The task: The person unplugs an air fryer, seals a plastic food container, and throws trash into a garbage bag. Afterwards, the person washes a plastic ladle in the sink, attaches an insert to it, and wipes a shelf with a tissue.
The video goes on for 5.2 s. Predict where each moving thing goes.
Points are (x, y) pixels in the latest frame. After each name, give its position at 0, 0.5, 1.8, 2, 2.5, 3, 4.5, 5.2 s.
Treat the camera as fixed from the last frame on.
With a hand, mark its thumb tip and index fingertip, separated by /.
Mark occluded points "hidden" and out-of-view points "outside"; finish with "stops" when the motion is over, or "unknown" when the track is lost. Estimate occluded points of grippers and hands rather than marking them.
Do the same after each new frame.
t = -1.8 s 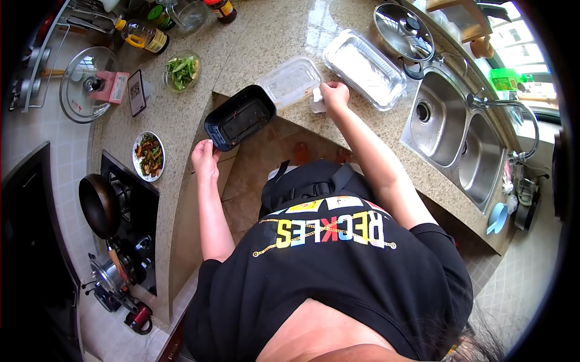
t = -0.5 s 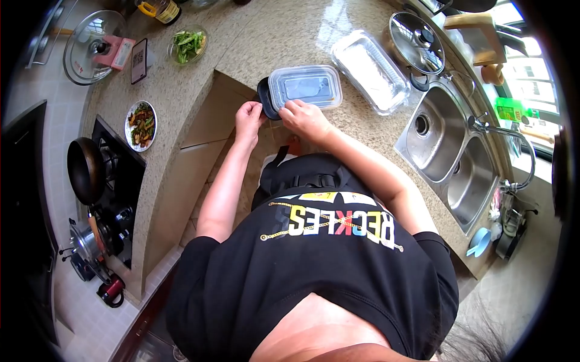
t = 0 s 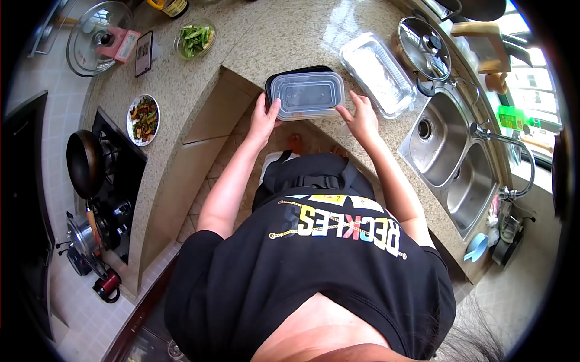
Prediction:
black plastic food container: (300, 90) (300, 89) (304, 87) (302, 91) (350, 114) (414, 192) (432, 290) (415, 287)
clear plastic container lid: (307, 95) (305, 92) (304, 87) (302, 90) (350, 113) (416, 193) (430, 288) (413, 286)
crumpled white tissue: hidden hidden (332, 108) (335, 112) (377, 160) (400, 232) (418, 299) (409, 293)
left hand: (279, 100)/(274, 94) (285, 101)/(280, 94) (280, 92)/(279, 92) (277, 94)/(278, 93) (325, 105)/(324, 98) outside (437, 292)/(433, 286) (422, 263)/(427, 254)
right hand: (340, 108)/(353, 92) (327, 96)/(341, 76) (326, 90)/(342, 71) (329, 93)/(343, 80) (374, 130)/(367, 130) (418, 216)/(409, 215) (428, 296)/(425, 290) (416, 289)/(413, 288)

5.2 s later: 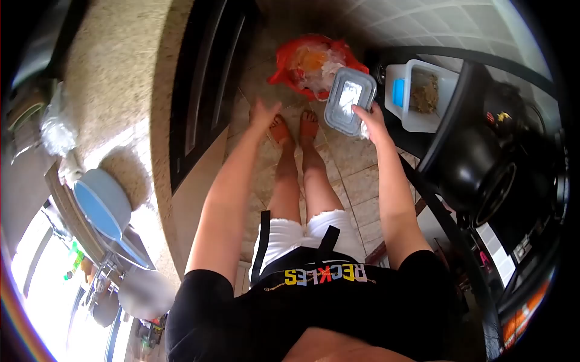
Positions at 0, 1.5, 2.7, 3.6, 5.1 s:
black plastic food container: (350, 102) (382, 70) (359, 71) (287, 73) (292, 82)
clear plastic container lid: (350, 101) (381, 69) (347, 71) hidden (296, 78)
crumpled white tissue: (364, 130) (382, 110) hidden hidden (341, 99)
red garbage bag: (314, 66) (310, 73) (304, 80) (315, 72) (306, 80)
left hand: (279, 103)/(258, 92) (273, 63)/(276, 77) (273, 87)/(278, 89) (285, 80)/(288, 82) (278, 89)/(277, 88)
right hand: (354, 106)/(356, 99) (386, 78)/(387, 73) (350, 90)/(372, 80) (295, 77)/(298, 74) (349, 83)/(345, 80)

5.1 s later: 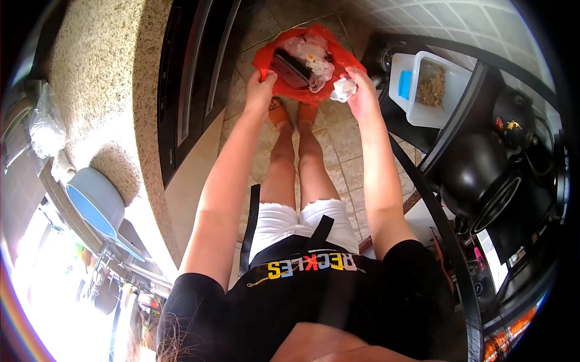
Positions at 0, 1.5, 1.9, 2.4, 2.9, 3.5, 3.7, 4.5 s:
crumpled white tissue: (343, 89) (205, 260) (195, 257) (98, 108) (101, 166) (112, 211) stops
red garbage bag: (306, 65) (285, 88) stops
blue plastic ladle: (96, 204) (96, 204) (96, 204) (105, 235) (133, 280) (102, 252) (101, 243) (101, 231)
left hand: (275, 75)/(274, 74) (193, 285)/(208, 274) (148, 274)/(152, 255) (140, 280)/(141, 273) (167, 298)/(167, 295) (137, 285)/(136, 278) (128, 283)/(127, 276) (113, 262)/(109, 260)
right hand: (353, 72)/(348, 68) (210, 271)/(209, 269) (194, 271)/(188, 266) (94, 128)/(93, 113) (141, 257)/(140, 254) (131, 278)/(137, 266) (118, 272)/(120, 269) (118, 269)/(119, 264)

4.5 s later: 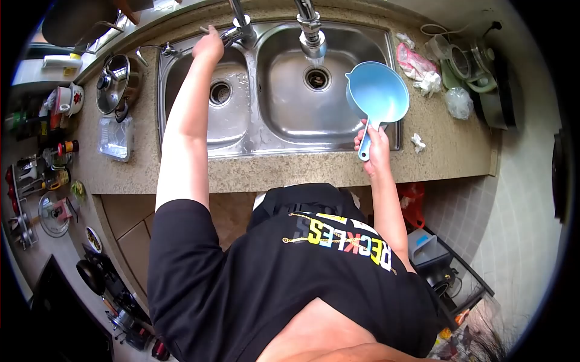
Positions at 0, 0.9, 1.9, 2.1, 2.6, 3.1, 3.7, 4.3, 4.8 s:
blue plastic ladle: (377, 94) (314, 89) (328, 87) (326, 83) (331, 88) (327, 87) (321, 87) (316, 82) (332, 87)
left hand: (215, 42)/(210, 31) (277, 60)/(279, 64) (337, 108)/(350, 88) (334, 92)/(337, 70) (336, 107)/(342, 85) (358, 96)/(353, 102) (322, 100)/(316, 85) (305, 81)/(304, 75) (297, 93)/(292, 90)
right hand: (369, 126)/(363, 123) (330, 122)/(326, 124) (341, 122)/(338, 124) (343, 113)/(342, 117) (345, 123)/(345, 125) (337, 119)/(336, 121) (337, 118)/(335, 121) (329, 111)/(328, 113) (337, 114)/(337, 115)

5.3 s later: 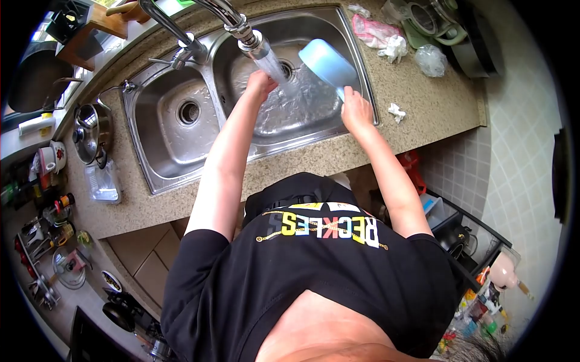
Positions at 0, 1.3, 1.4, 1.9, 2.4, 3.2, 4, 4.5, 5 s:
blue plastic ladle: (328, 64) (222, 64) (223, 67) (224, 72) (277, 75) (291, 80) (303, 62) (293, 61) (281, 74)
left hand: (272, 71)/(274, 67) (201, 77)/(197, 73) (202, 80)/(197, 75) (206, 89)/(207, 82) (261, 92)/(263, 88) (277, 51)/(274, 49) (285, 58)/(283, 58) (304, 66)/(301, 51) (259, 57)/(272, 62)
right hand: (348, 103)/(349, 96) (271, 84)/(271, 88) (277, 87)/(276, 90) (256, 85)/(262, 88) (305, 89)/(307, 94) (298, 107)/(301, 113) (307, 88)/(308, 97) (297, 91)/(299, 98) (290, 98)/(294, 105)

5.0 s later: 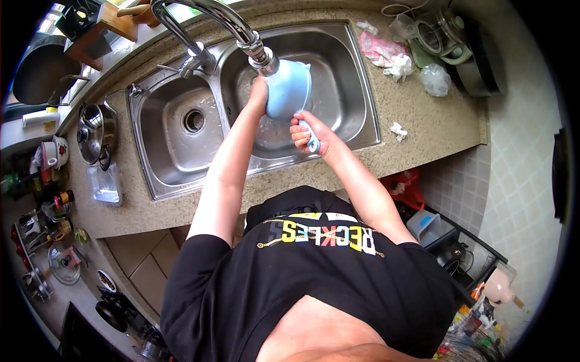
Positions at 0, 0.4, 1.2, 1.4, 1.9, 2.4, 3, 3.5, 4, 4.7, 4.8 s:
blue plastic ladle: (288, 90) (282, 77) (287, 104) (292, 94) (309, 62) (343, 96) (328, 128) (405, 166) (390, 272) (376, 297) (379, 297)
left hand: (267, 71)/(280, 77) (278, 95)/(276, 91) (179, 58)/(172, 57) (180, 54)/(166, 59) (208, 92)/(201, 84) (266, 140)/(262, 143) (283, 155)/(283, 134) (301, 163)/(299, 147) (365, 249)/(374, 242) (355, 308)/(353, 303) (364, 313)/(360, 307)
right hand: (296, 115)/(300, 122) (286, 99)/(290, 105) (301, 134)/(306, 129) (302, 123)/(311, 118) (332, 106)/(330, 93) (360, 145)/(361, 132) (360, 153)/(359, 145) (380, 198)/(385, 191) (376, 275)/(375, 276) (370, 301)/(366, 299) (372, 302)/(368, 299)

